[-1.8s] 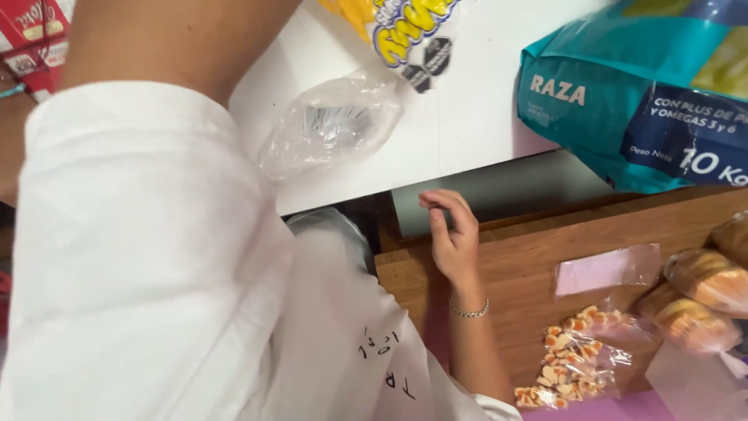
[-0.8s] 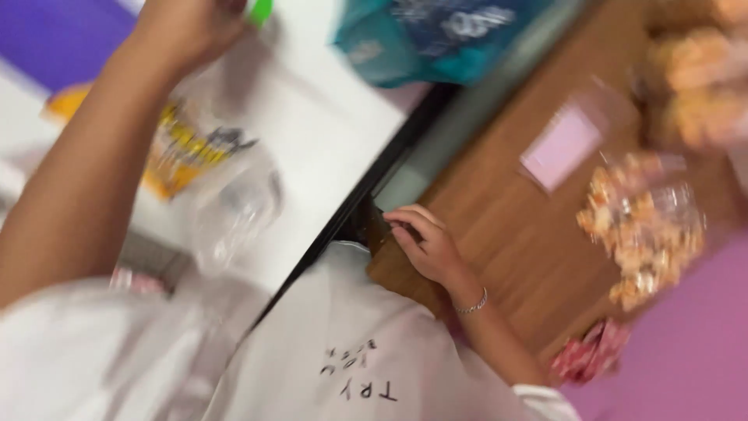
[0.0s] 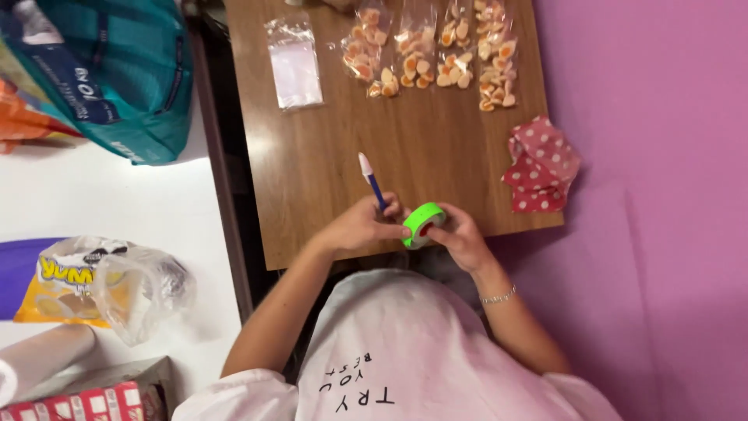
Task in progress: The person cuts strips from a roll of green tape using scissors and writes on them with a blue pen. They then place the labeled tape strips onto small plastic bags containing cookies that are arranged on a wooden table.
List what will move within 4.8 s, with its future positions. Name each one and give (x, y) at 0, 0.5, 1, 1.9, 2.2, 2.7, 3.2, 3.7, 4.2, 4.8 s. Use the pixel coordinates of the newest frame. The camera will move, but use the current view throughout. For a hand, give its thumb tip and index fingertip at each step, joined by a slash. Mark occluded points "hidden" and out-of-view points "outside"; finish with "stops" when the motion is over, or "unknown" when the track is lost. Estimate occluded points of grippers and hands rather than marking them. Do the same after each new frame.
roll of green tape: (423, 225) (463, 217) (473, 210) (483, 183) (475, 177) (478, 185) (482, 185) (468, 190) (458, 193) (473, 193)
blue pen with white tip: (373, 182) (405, 181) (365, 169) (412, 178) (443, 202) (498, 233) (487, 237) (480, 233) (454, 218) (476, 231)
left hand: (415, 234)/(389, 215) (442, 226)/(418, 214) (394, 200)/(373, 191) (397, 184)/(388, 180) (412, 206)/(411, 198) (444, 217)/(456, 212) (451, 209)/(450, 210) (398, 199)/(403, 189) (109, 159)/(102, 151) (104, 139)/(91, 136)
right hand: (428, 232)/(429, 206) (472, 226)/(481, 207) (474, 215)/(486, 201) (481, 183)/(481, 160) (425, 195)/(422, 190) (492, 221)/(492, 213) (470, 226)/(480, 223) (458, 227)/(469, 225) (435, 221)/(436, 214) (459, 230)/(459, 223)

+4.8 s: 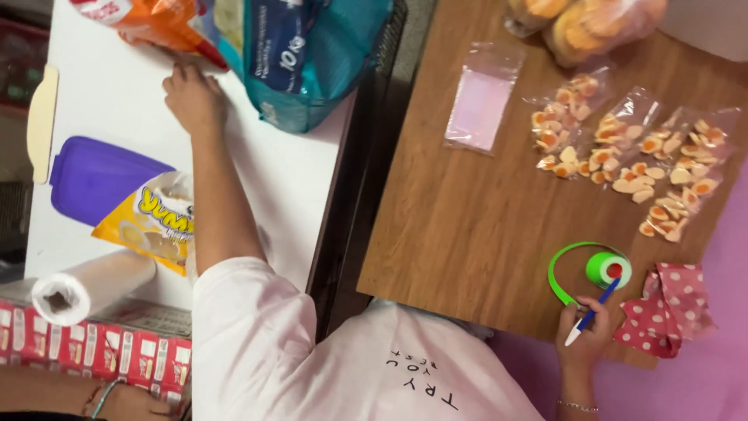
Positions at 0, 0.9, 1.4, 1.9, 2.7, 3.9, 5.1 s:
roll of green tape: (608, 270) (609, 272) (620, 281) (626, 280) (556, 238) (623, 266) (623, 266)
blue pen with white tip: (591, 312) (573, 298) (554, 304) (548, 239) stops
orange-handled scissors: hidden (223, 133) (549, 232) (566, 246) (619, 229) (603, 234) (622, 253)
small clear bag of cookies: (562, 163) (562, 163) (562, 163) (562, 163) (562, 163) (545, 180) (533, 191)
small clear bag of cookies: (553, 129) (553, 129) (553, 129) (553, 129) (553, 129) (553, 129) (546, 149)
left hand: (210, 76)/(196, 69) (281, 153)/(293, 156) (543, 286)/(523, 274) (539, 292)/(528, 281) (510, 252)/(521, 237) (553, 194)/(562, 161) (577, 155)/(573, 123)
right hand: (575, 307)/(578, 299) (559, 295)/(573, 299) (556, 301)/(565, 298) (583, 315)/(616, 301) (603, 241)/(618, 232) (597, 250)/(610, 238) (616, 265)/(629, 256)

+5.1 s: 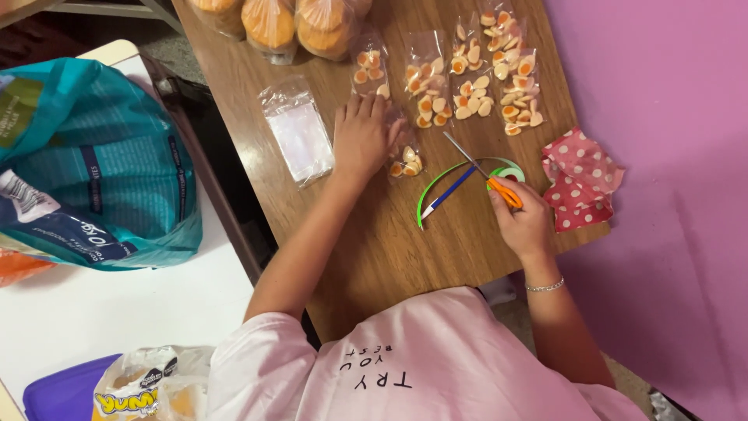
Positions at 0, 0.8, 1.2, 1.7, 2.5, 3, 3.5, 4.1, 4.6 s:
roll of green tape: (506, 179) (506, 179) (513, 192) (519, 188) (537, 187) (533, 193) (545, 195) stops
orange-handled scissors: (487, 178) (533, 191) (518, 226) (548, 254) (553, 300) (543, 289) (548, 290) (552, 290) (556, 292)
left hand: (404, 121)/(383, 99) (420, 203)/(404, 192) (433, 222)/(426, 217) (502, 223)/(492, 203) (536, 216)/(540, 206) (553, 234)/(555, 225) (560, 245)/(565, 236) (559, 245)/(564, 236) (562, 255)/(566, 246)
right hand: (491, 191)/(494, 177) (536, 209)/(533, 193) (512, 243)/(511, 225) (553, 273)/(531, 245) (538, 329)/(536, 307) (525, 312)/(531, 282) (530, 311)/(538, 280) (533, 312)/(540, 280) (536, 315)/(544, 279)

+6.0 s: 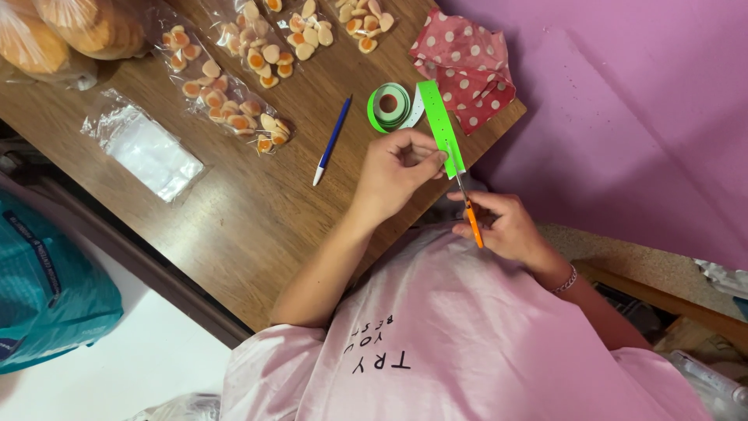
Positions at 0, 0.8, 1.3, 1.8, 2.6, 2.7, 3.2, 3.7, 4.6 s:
left hand: (443, 160)/(443, 148) (444, 159)/(442, 145) (433, 144)/(434, 136) (435, 149)/(436, 140) (436, 154)/(438, 144) (436, 153)/(438, 144) (434, 153)/(436, 144) (419, 139)/(416, 129) (414, 124)/(417, 108)

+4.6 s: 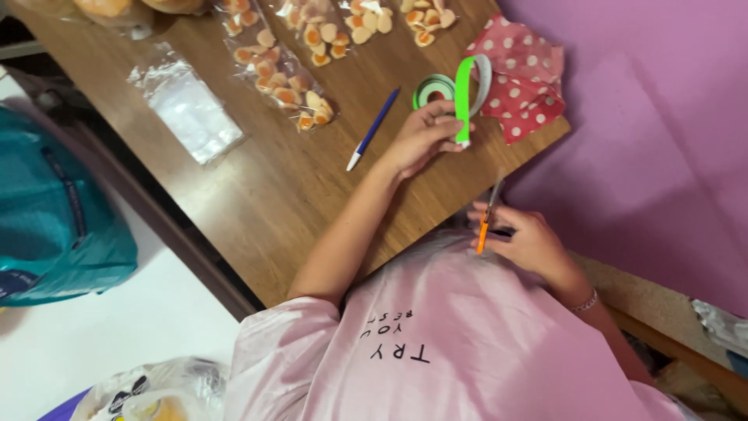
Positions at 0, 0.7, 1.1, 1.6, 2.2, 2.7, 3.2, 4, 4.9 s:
roll of green tape: (437, 96) (437, 93) (439, 102) (488, 82) (422, 97) (435, 90) stops
orange-handled scissors: (487, 214) (460, 170) (410, 119) (364, 55) (349, 15) outside outside outside outside
left hand: (462, 124)/(468, 109) (466, 130)/(468, 118) (470, 132)/(471, 118) (466, 140)/(469, 132) (458, 124)/(458, 121) (465, 119)/(465, 115) stops
right hand: (474, 246)/(475, 202) (467, 201)/(465, 169) (424, 146)/(422, 113) (376, 77)/(371, 52) (366, 38)/(360, 11) outside outside (524, 10)/outside outside

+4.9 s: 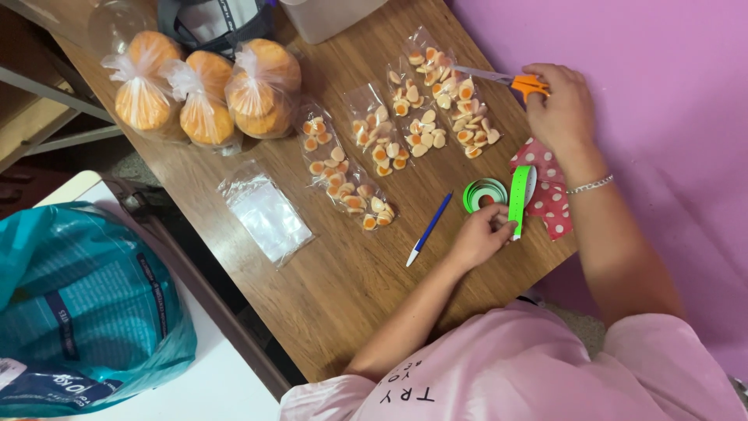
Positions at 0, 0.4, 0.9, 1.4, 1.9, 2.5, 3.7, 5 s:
orange-handled scissors: (511, 81) (504, 65) (578, 122) (592, 246) (539, 269) (540, 264) (539, 260) (541, 253)
right hand: (541, 95)/(526, 71) (534, 84)/(521, 54) (554, 152)/(570, 117) (592, 255)/(566, 249) (544, 273)/(538, 291) (543, 269)/(541, 289) (547, 267)/(546, 286) (547, 261)/(541, 268)

